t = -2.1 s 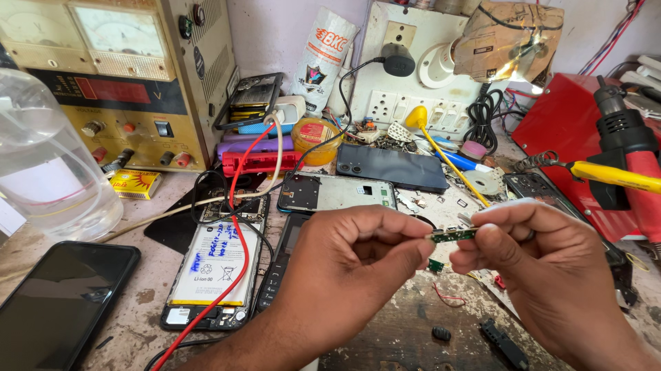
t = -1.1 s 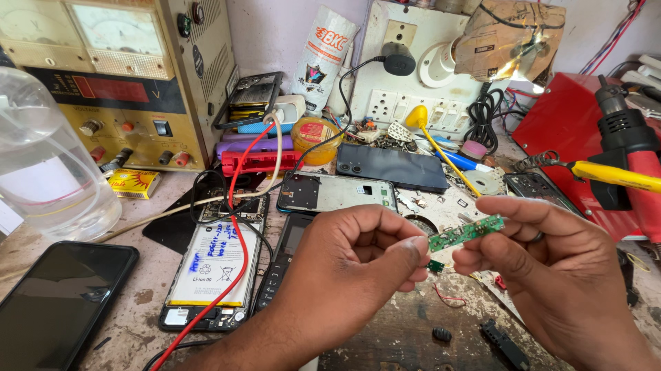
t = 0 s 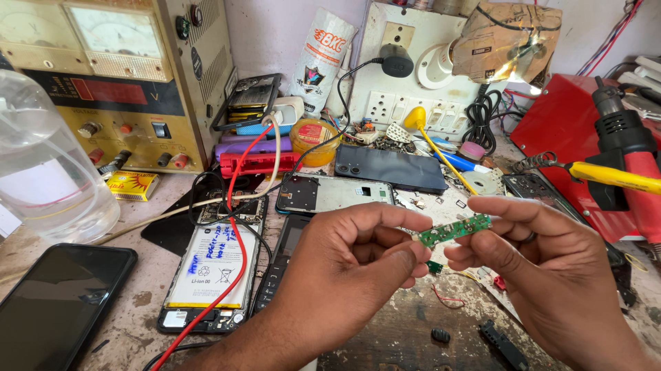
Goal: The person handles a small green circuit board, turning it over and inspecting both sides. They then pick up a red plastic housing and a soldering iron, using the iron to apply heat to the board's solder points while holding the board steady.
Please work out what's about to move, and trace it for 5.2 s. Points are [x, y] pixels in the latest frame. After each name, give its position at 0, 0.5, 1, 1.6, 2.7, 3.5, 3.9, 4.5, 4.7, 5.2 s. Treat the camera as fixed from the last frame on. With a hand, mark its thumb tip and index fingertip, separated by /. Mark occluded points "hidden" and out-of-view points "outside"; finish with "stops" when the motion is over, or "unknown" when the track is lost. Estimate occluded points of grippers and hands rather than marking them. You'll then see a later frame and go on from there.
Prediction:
small green circuit board with a beige back: [455, 230] [456, 232] [465, 230] [465, 229] [464, 231] [464, 236] stops
left hand: [416, 252]/[430, 229] [420, 253]/[432, 235] [421, 247]/[438, 238] [423, 246]/[440, 235] [418, 240]/[441, 233] [419, 238]/[439, 235] [418, 238]/[439, 236] [423, 246]/[442, 241] [432, 264]/[436, 247] [430, 253]/[437, 243]
right hand: [485, 241]/[472, 208] [485, 239]/[473, 212] [492, 233]/[476, 215] [493, 232]/[477, 217] [497, 233]/[482, 221] [498, 238]/[484, 227] [496, 240]/[482, 228] [500, 242]/[483, 231] [498, 245]/[483, 233] [503, 236]/[476, 235]

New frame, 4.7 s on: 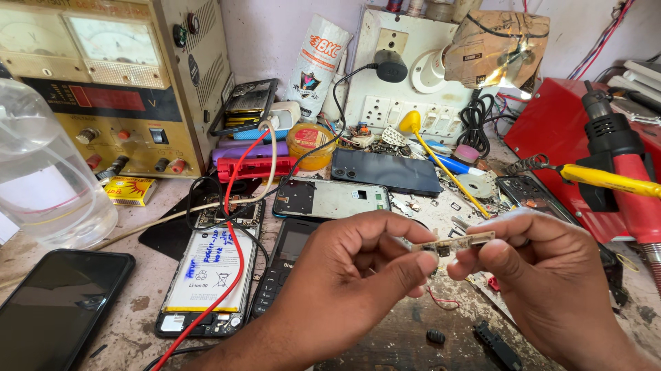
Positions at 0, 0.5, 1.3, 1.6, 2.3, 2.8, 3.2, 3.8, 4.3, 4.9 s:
small green circuit board with a beige back: [454, 243] [457, 242] [411, 302] [410, 301] [394, 325] stops
left hand: [425, 267]/[430, 250] [423, 256]/[430, 247] [391, 299]/[397, 298] [394, 291]/[402, 284] [392, 276]/[391, 273] [373, 222]/[381, 222] [364, 219]/[373, 212] [372, 278]/[365, 253] [331, 208]/[345, 193] [341, 210]/[348, 195]
right hand: [491, 248]/[477, 236] [496, 239]/[470, 238] [431, 277]/[433, 266] [426, 304]/[413, 284] [497, 228]/[487, 218] [504, 235]/[496, 229] [499, 244]/[498, 237] [506, 212]/[498, 205] [449, 288]/[445, 270] [359, 291]/[354, 276]

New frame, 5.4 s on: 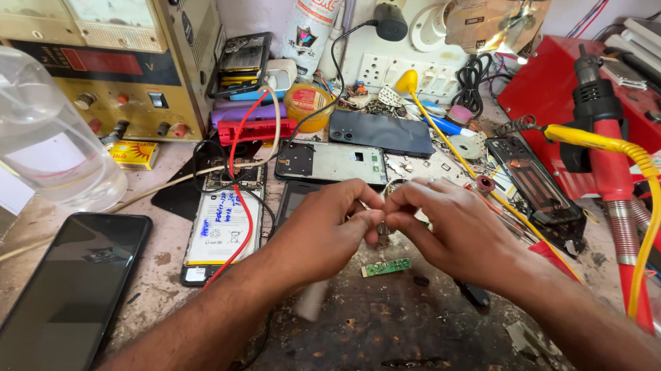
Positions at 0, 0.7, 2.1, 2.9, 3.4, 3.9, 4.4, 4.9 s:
small green circuit board with a beige back: [386, 267] [387, 261] [551, 195] [493, 197] [443, 199] [434, 216] [436, 212] [432, 224]
red plastic housing with a pink battery: [515, 253] [515, 253] [515, 253] [429, 264] [406, 182] [431, 196] [426, 200] [431, 204]
white cylindrical stick: [312, 297] hidden [328, 287] [328, 287] [328, 287] hidden hidden hidden
small silver reflector cup: [382, 229] [387, 230] [404, 230] hidden hidden hidden hidden hidden
left hand: [380, 214]/[381, 214] [386, 203]/[383, 206] [366, 183]/[372, 173] [414, 225]/[407, 223] [420, 213]/[418, 188] [445, 235]/[461, 209] [444, 241]/[453, 216] [448, 238]/[463, 229]
right hand: [387, 222]/[391, 210] [398, 261]/[383, 243] [569, 191]/[551, 180] [455, 268]/[440, 233] [455, 191]/[447, 187] [450, 216]/[452, 205] [451, 214]/[452, 189] [453, 223]/[449, 207]

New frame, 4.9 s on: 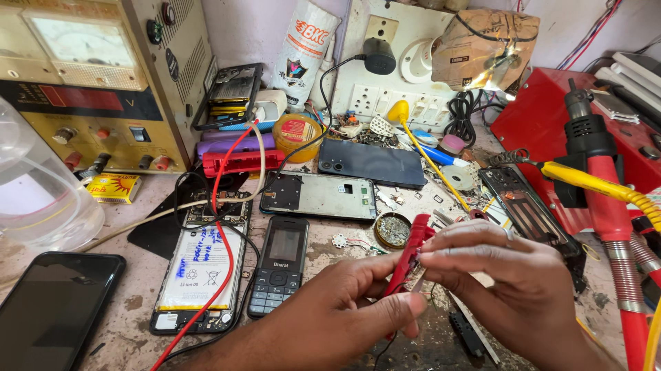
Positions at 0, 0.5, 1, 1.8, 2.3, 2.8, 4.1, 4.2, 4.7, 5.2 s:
small green circuit board with a beige back: [416, 274] [420, 273] [420, 271] [415, 280] [414, 271] hidden [418, 238] [421, 236] [416, 238] [417, 240]
red plastic housing with a pink battery: [408, 265] [412, 277] [412, 273] [410, 270] [408, 271] [400, 265] [426, 246] [429, 244] [427, 246] [426, 250]
left hand: [427, 304]/[446, 287] [414, 279]/[431, 310] [422, 291]/[449, 273] [426, 325]/[431, 245] [419, 325]/[435, 250] [410, 302]/[433, 246] [385, 256]/[410, 239] [393, 254]/[416, 231] [388, 253]/[413, 240] [388, 254]/[413, 246]
right hand: [437, 276]/[431, 260] [445, 270]/[439, 258] [445, 269]/[439, 255] [442, 275]/[436, 257] [437, 281]/[432, 263] [423, 295]/[413, 262] [454, 240]/[451, 205] [462, 236]/[459, 202] [459, 240]/[453, 221] [456, 242]/[450, 223]

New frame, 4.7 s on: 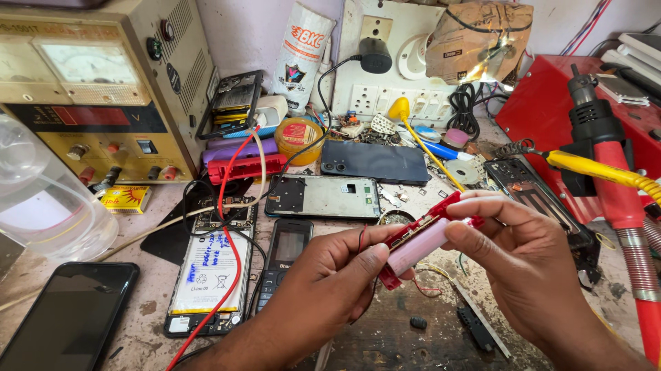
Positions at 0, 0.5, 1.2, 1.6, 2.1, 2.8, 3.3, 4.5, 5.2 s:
small green circuit board with a beige back: [413, 233] [414, 236] [410, 234] [408, 234] [409, 242] [412, 244] [415, 245] [403, 295] [417, 251]
red plastic housing with a pink battery: [423, 241] [423, 245] [420, 245] [418, 241] [406, 233] [405, 234] [379, 239] [379, 233] [379, 228]
left hand: [384, 250]/[409, 236] [383, 251]/[410, 241] [383, 254]/[409, 237] [382, 254]/[405, 232] [391, 274]/[394, 230] [391, 269]/[397, 232] [363, 244]/[367, 235] [379, 246]/[379, 266] [393, 270]/[395, 253]
right hand: [456, 233]/[451, 214] [453, 235]/[447, 216] [462, 229]/[442, 220] [471, 220]/[447, 215] [412, 256]/[433, 220] [432, 244]/[440, 231] [442, 241]/[434, 221] [431, 285]/[418, 278] [452, 247]/[441, 237]

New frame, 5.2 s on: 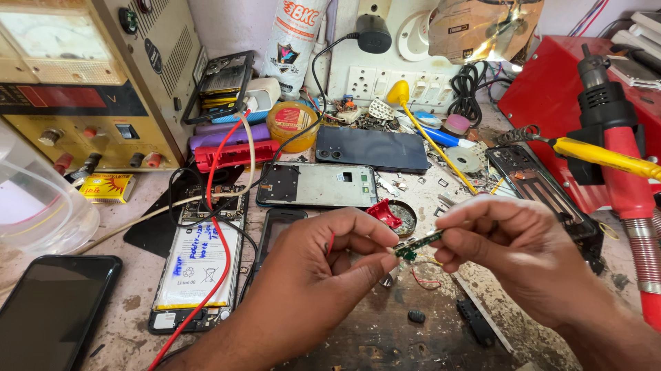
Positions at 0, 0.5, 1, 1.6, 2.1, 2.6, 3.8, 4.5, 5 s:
small green circuit board with a beige back: [418, 242] [422, 239] [424, 240] [423, 241] [423, 242] [424, 247] [426, 267] [415, 256] [431, 273]
red plastic housing with a pink battery: [378, 220] [379, 219] [378, 221] [377, 220] [377, 221] [378, 219] [352, 223] stops
left hand: [393, 263]/[395, 246] [392, 266]/[392, 251] [393, 262]/[393, 250] [386, 253]/[392, 250] [386, 257]/[392, 255] [389, 270]/[401, 240] [417, 321]/[437, 230] [418, 309]/[409, 211] [425, 329]/[429, 232]
right hand: [454, 238]/[442, 228] [463, 243]/[458, 233] [463, 239]/[451, 222] [466, 240]/[453, 221] [453, 251]/[444, 224] [458, 254]/[449, 225] [447, 255]/[444, 223] [438, 259]/[428, 232] [448, 248]/[446, 238]

